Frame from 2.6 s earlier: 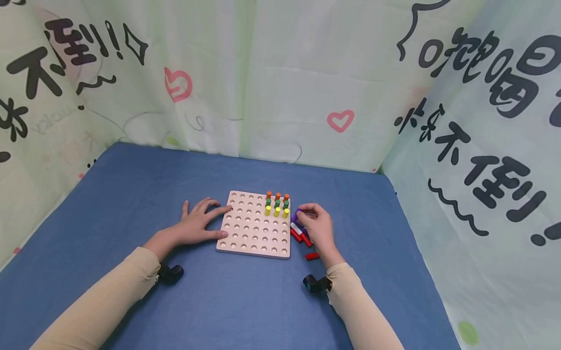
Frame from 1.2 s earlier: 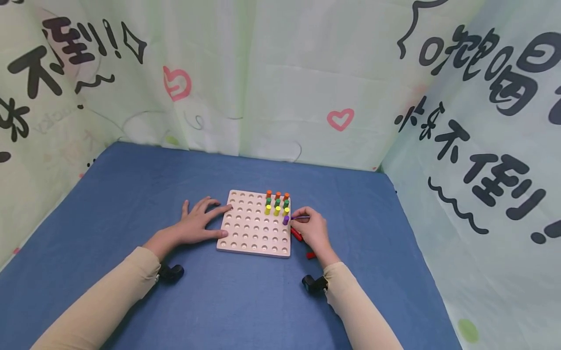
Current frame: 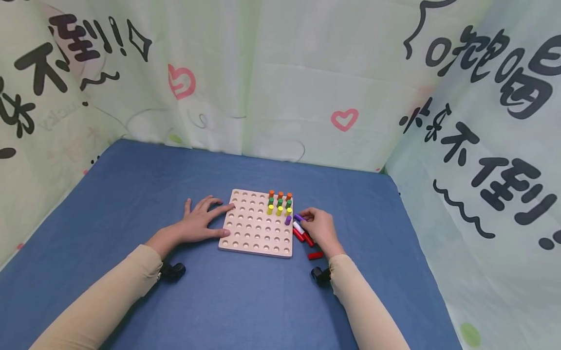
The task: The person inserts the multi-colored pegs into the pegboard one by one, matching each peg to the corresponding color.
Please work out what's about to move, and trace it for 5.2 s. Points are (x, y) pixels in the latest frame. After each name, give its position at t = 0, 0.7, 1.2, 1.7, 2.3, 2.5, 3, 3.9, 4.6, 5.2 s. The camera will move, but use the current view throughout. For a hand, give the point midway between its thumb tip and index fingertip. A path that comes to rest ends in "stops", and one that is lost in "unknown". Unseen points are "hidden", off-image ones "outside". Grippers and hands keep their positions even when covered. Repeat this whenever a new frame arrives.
purple peg: (299, 218) (308, 211) (306, 209) (295, 211) (284, 214) (280, 217) stops
right hand: (308, 216) (313, 209) (311, 207) (306, 207) (296, 209) (292, 211) (290, 214) (289, 215) (292, 217) (317, 225)

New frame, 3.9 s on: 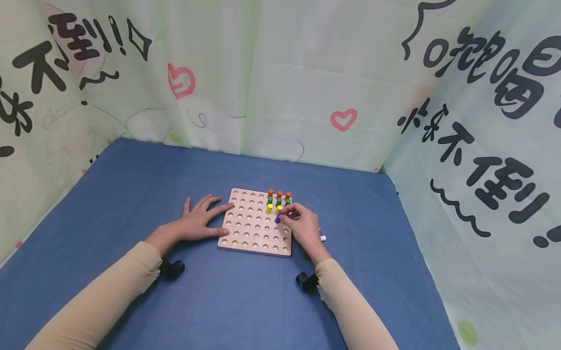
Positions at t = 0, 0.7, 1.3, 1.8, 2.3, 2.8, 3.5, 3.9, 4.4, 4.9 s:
purple peg: (308, 230) (308, 230) (308, 230) (308, 230) (307, 226) (306, 219) (282, 215) (273, 213) (269, 215) (268, 217)
right hand: (288, 213) (291, 215) (315, 224) (312, 230) (311, 226) (311, 220) (296, 210) (287, 209) (281, 211) (279, 212)

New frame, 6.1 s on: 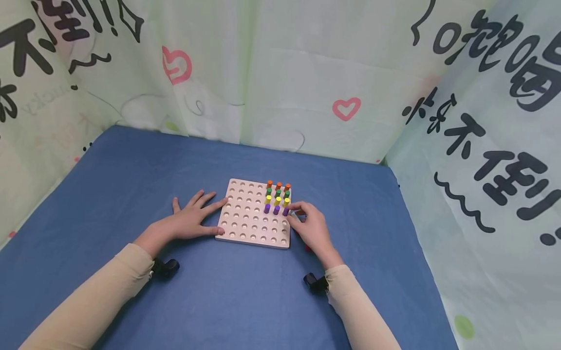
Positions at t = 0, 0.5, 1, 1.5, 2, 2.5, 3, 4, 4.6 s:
red peg: (311, 248) (311, 248) (314, 256) (311, 255) (307, 244) (298, 238) (289, 224) (286, 222) (285, 221)
right hand: (294, 212) (310, 233) (318, 255) (315, 252) (312, 243) (307, 230) (302, 217) (296, 215) (297, 217)

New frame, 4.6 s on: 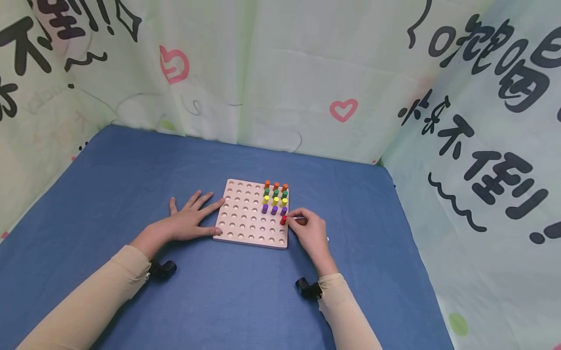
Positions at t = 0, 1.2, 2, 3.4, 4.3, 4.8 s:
red peg: hidden (302, 228) (298, 226) (274, 219) stops
right hand: (294, 216) (305, 226) (303, 224) (287, 214) (283, 214) (297, 214)

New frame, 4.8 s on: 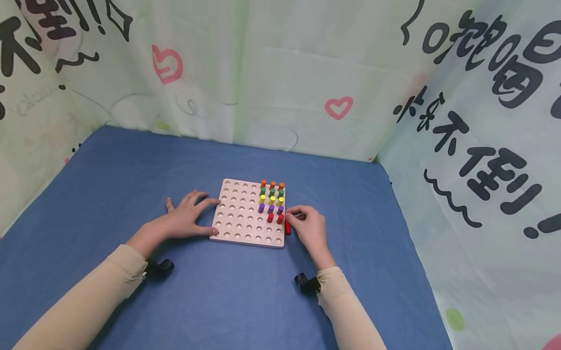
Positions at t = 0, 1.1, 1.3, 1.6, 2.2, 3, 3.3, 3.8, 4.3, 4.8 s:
red peg: (288, 227) (288, 224) (289, 226) (289, 228) (289, 229) (281, 231) (272, 221) (262, 213) (261, 218) (259, 218)
right hand: (293, 213) (294, 224) (295, 227) (294, 229) (293, 231) (292, 221) (285, 213) (277, 208) (274, 212) (269, 214)

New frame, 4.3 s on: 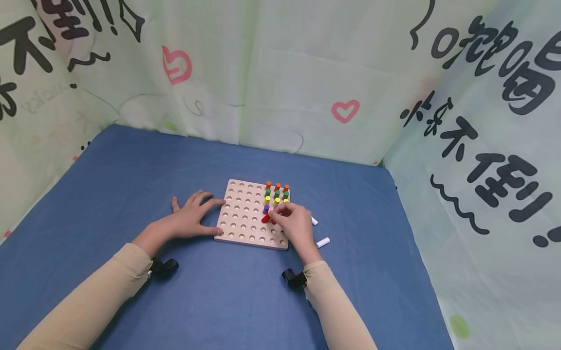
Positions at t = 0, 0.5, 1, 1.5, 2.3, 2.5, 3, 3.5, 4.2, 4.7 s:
white peg: (323, 242) (323, 242) (323, 242) (323, 242) (323, 242) (323, 242) (318, 248) (312, 244) (298, 240) (286, 229)
right hand: (279, 213) (274, 216) (279, 214) (290, 212) (314, 230) (324, 237) (321, 248) (318, 243) (306, 234) (299, 225)

